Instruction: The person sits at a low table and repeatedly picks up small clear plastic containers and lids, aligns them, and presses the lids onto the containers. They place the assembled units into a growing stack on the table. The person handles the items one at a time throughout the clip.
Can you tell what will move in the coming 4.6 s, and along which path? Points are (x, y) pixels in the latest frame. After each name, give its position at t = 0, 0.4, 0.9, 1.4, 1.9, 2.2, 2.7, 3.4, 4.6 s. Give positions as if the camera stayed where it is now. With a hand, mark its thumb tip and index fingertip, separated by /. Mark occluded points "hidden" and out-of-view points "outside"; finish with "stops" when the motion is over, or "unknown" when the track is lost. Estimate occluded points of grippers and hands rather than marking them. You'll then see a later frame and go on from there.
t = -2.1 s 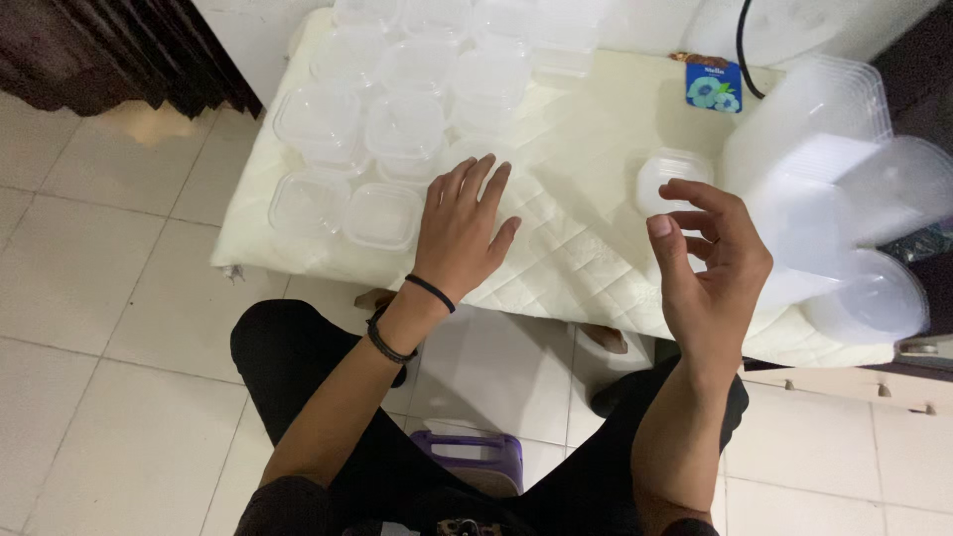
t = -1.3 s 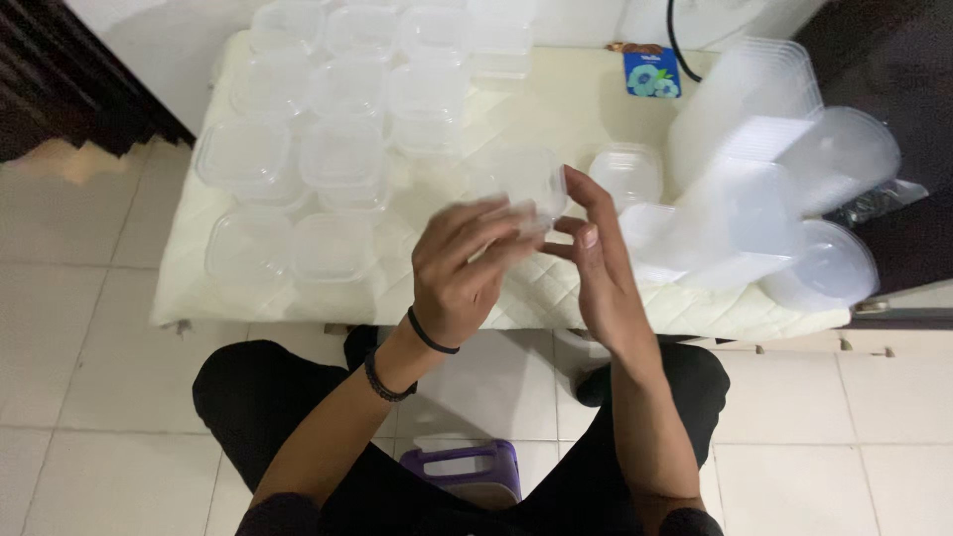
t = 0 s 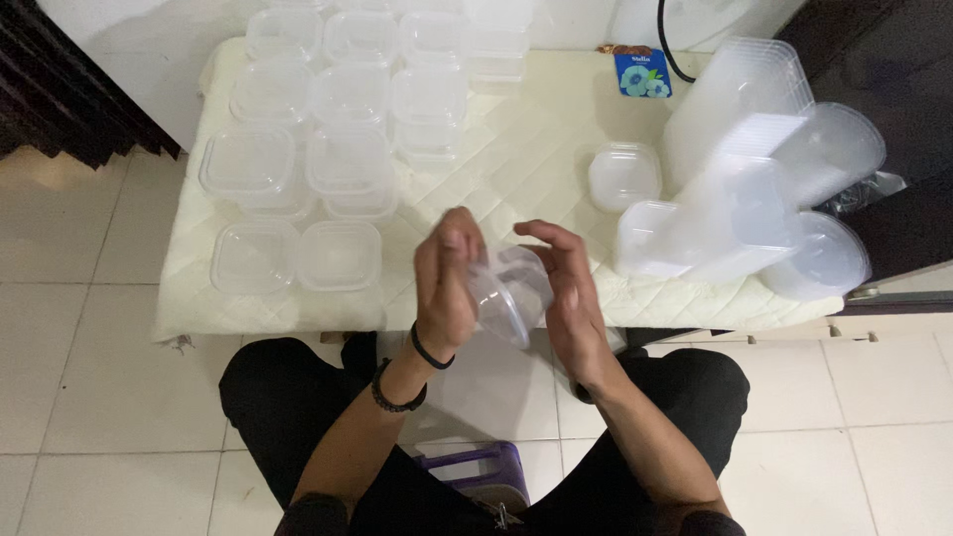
small clear plastic container base: (521, 287) (526, 294) (524, 293) (523, 309) (519, 287) (523, 298) (518, 300) (519, 305) (514, 296)
small clear plastic lid: (497, 304) (514, 312) (516, 305) (520, 320) (494, 294) (511, 315) (508, 313) stops
left hand: (443, 233)/(467, 263) (498, 240)/(493, 265) (499, 237)/(496, 254) (536, 280)/(515, 286) (467, 221)/(480, 249) (506, 264)/(499, 278) (495, 270)/(490, 282) (500, 254)/(496, 275) (476, 262)/(476, 282)
right hand: (563, 297)/(532, 233) (549, 269)/(505, 249) (553, 259)/(508, 253) (537, 256)/(494, 261) (525, 295)/(499, 243) (537, 289)/(498, 264) (529, 267)/(493, 258) (515, 278)/(492, 272) (528, 278)/(495, 262)

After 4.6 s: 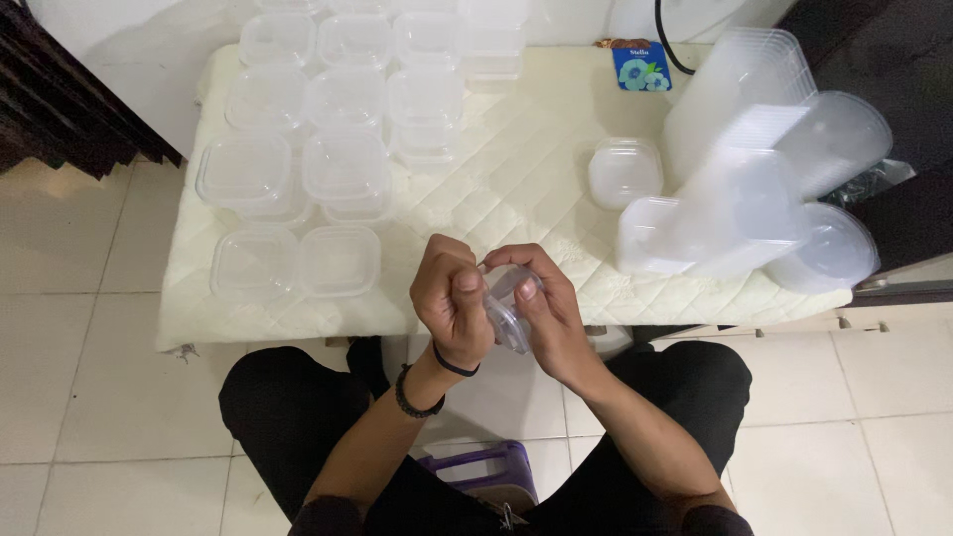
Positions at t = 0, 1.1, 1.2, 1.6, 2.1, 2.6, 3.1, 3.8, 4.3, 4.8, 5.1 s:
left hand: (472, 269)/(474, 288) (479, 267)/(489, 283) (475, 256)/(483, 283) (464, 253)/(475, 282) (457, 246)/(469, 276) (518, 245)/(511, 263) (522, 247)/(508, 256) (540, 258)/(517, 267) (507, 239)/(498, 261) (514, 245)/(501, 259) (542, 266)/(524, 272)
right hand: (526, 282)/(493, 265) (507, 278)/(487, 266) (503, 285)/(485, 262) (511, 290)/(486, 266) (513, 274)/(486, 260) (514, 256)/(482, 264) (522, 243)/(486, 255) (514, 244)/(475, 261) (510, 250)/(476, 266) (510, 247)/(480, 270) (515, 252)/(477, 279)

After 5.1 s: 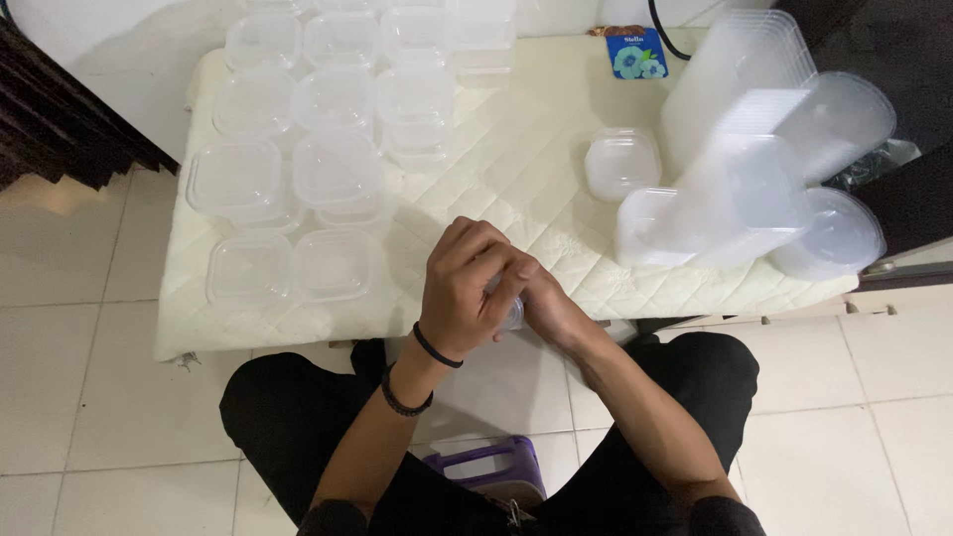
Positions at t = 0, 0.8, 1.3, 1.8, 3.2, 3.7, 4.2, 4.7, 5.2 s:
small clear plastic container base: (511, 310) (509, 312) (497, 291) (498, 283) (497, 292) stops
small clear plastic lid: (508, 314) (506, 316) (490, 299) (488, 293) (490, 299) stops
left hand: (537, 262)/(520, 268) (529, 264)/(504, 277) (480, 231)/(484, 261) (475, 233)/(478, 260) (494, 237)/(495, 258) (501, 248)/(502, 261) (508, 251)/(499, 267) (479, 239)/(484, 261) (483, 237)/(480, 260)
right hand: (511, 247)/(473, 275) (513, 252)/(473, 256) (509, 244)/(468, 255) (509, 236)/(466, 243) (500, 249)/(469, 249) (502, 252)/(471, 250) (505, 243)/(469, 259) (501, 257)/(466, 245) (502, 253)/(470, 254)

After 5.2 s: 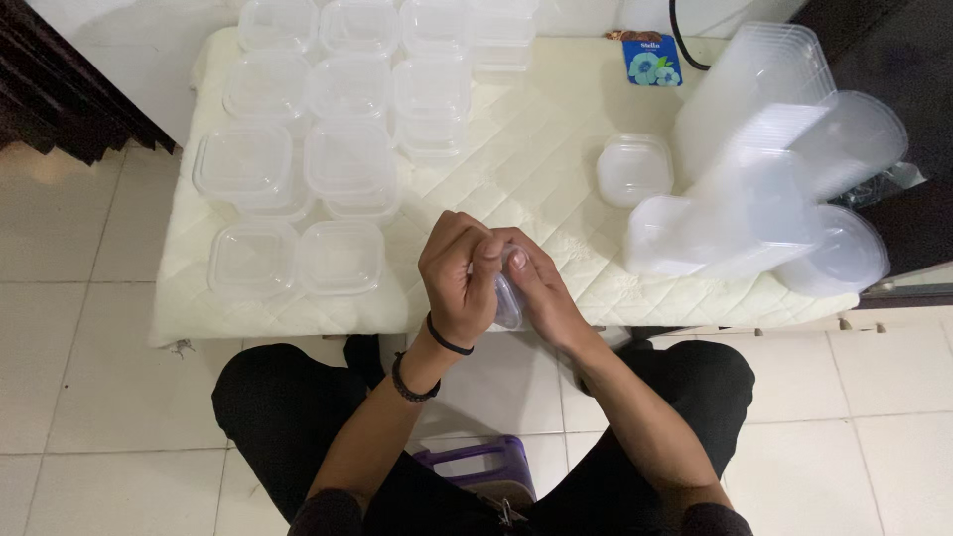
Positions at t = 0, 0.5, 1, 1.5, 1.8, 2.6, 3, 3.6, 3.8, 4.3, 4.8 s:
small clear plastic container base: (509, 292) (510, 303) (509, 298) (507, 300) (512, 298) (506, 305) (513, 302) (512, 309) (511, 311) (508, 289) (505, 267)
small clear plastic lid: (503, 299) (504, 308) (502, 302) (501, 306) (505, 304) (502, 309) (508, 308) (509, 314) (509, 316) (503, 295) (497, 273)
left hand: (499, 235)/(492, 258) (515, 245)/(500, 268) (508, 244)/(497, 267) (502, 247)/(498, 267) (505, 243)/(494, 270) (515, 253)/(510, 270) (511, 248)/(504, 270) (523, 255)/(511, 274) (523, 254)/(508, 275) (537, 282)/(520, 283) (535, 296)/(508, 295)
right hand: (515, 252)/(480, 251) (510, 251)/(482, 262) (509, 253)/(473, 248) (506, 257)/(480, 271) (511, 250)/(482, 269) (512, 260)/(479, 255) (515, 250)/(480, 259) (512, 249)/(484, 262) (512, 247)/(482, 263) (507, 272)/(485, 268) (512, 247)/(480, 261)

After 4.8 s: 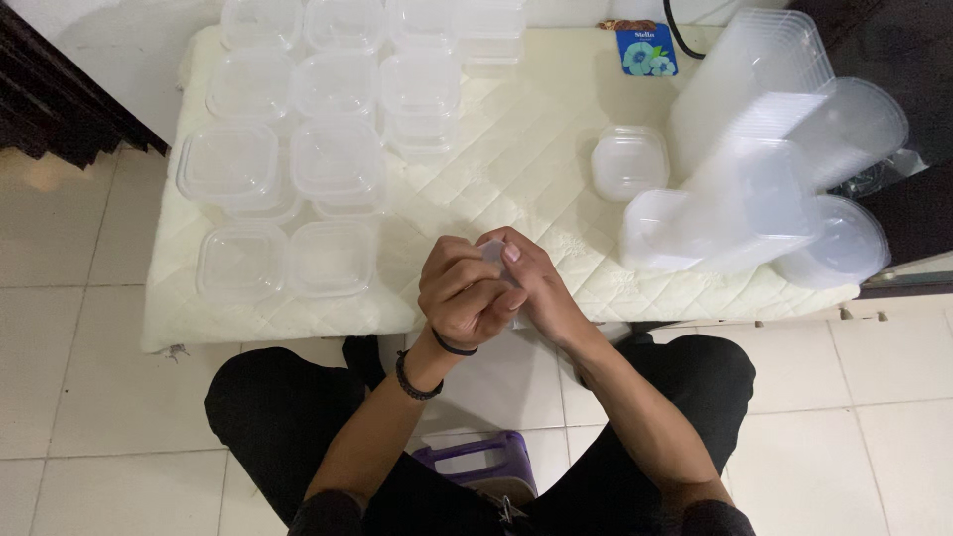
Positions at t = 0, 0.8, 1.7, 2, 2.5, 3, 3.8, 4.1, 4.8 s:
small clear plastic container base: (500, 264) (499, 270) (548, 322) (680, 255) (671, 205) (665, 217) stops
small clear plastic lid: (493, 270) (490, 272) (496, 266) (519, 262) (518, 263) (519, 269) (543, 307) (553, 303) (607, 131)
left hand: (531, 293)/(505, 292) (517, 272)/(493, 281) (433, 213)/(437, 251) (468, 219)/(470, 237) (484, 215)/(477, 237) (488, 221)/(483, 246) (512, 243)/(503, 271) (531, 240)/(528, 243) (581, 110)/(579, 105)
right hand: (507, 242)/(476, 257) (527, 239)/(492, 242) (554, 357)/(561, 266) (658, 288)/(739, 240) (652, 243)/(703, 229) (680, 256)/(725, 238) (564, 326)/(561, 304) (589, 321)/(588, 303) (675, 264)/(707, 256)

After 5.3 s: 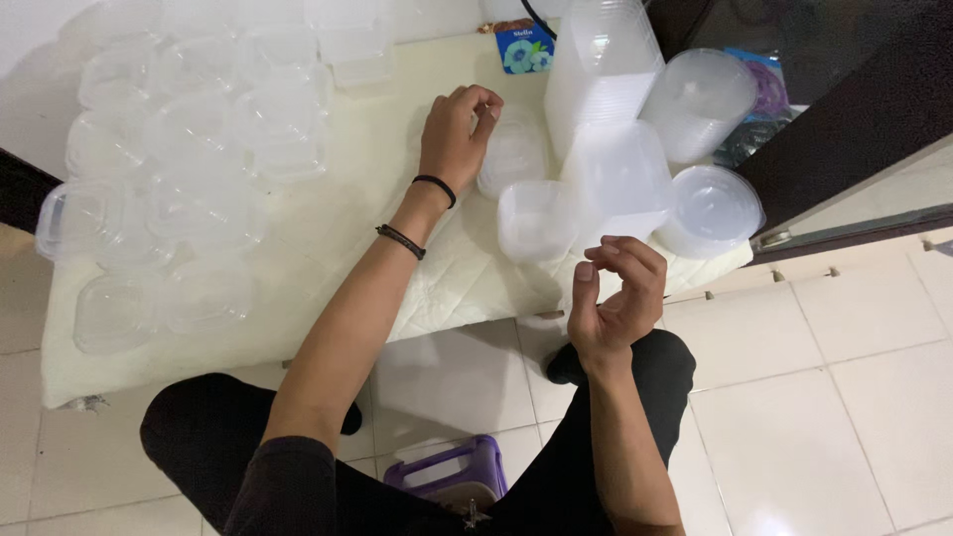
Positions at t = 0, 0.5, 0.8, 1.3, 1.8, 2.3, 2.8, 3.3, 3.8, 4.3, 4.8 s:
small clear lidded container: (209, 293) (209, 293) (209, 293) (209, 293) (209, 293) (206, 295) (256, 289) (339, 265) (373, 271) (387, 264) (387, 261)
left hand: (495, 111)/(495, 109) (503, 140)/(505, 138) (512, 156)/(501, 135) (450, 136)/(447, 114) (294, 295)/(316, 298) (58, 335)/(102, 337) (130, 296)/(162, 301) (301, 254)/(339, 212) (368, 260)/(388, 229) (384, 258)/(394, 236) (395, 260)/(399, 237)
right hand: (588, 258)/(607, 251) (562, 259)/(578, 250) (551, 262)/(564, 251) (531, 273)/(540, 267) (377, 317)/(377, 277) (230, 332)/(219, 275) (282, 322)/(275, 281) (363, 297)/(380, 258) (358, 297)/(384, 227) (390, 271)/(403, 225) (398, 269)/(403, 226)

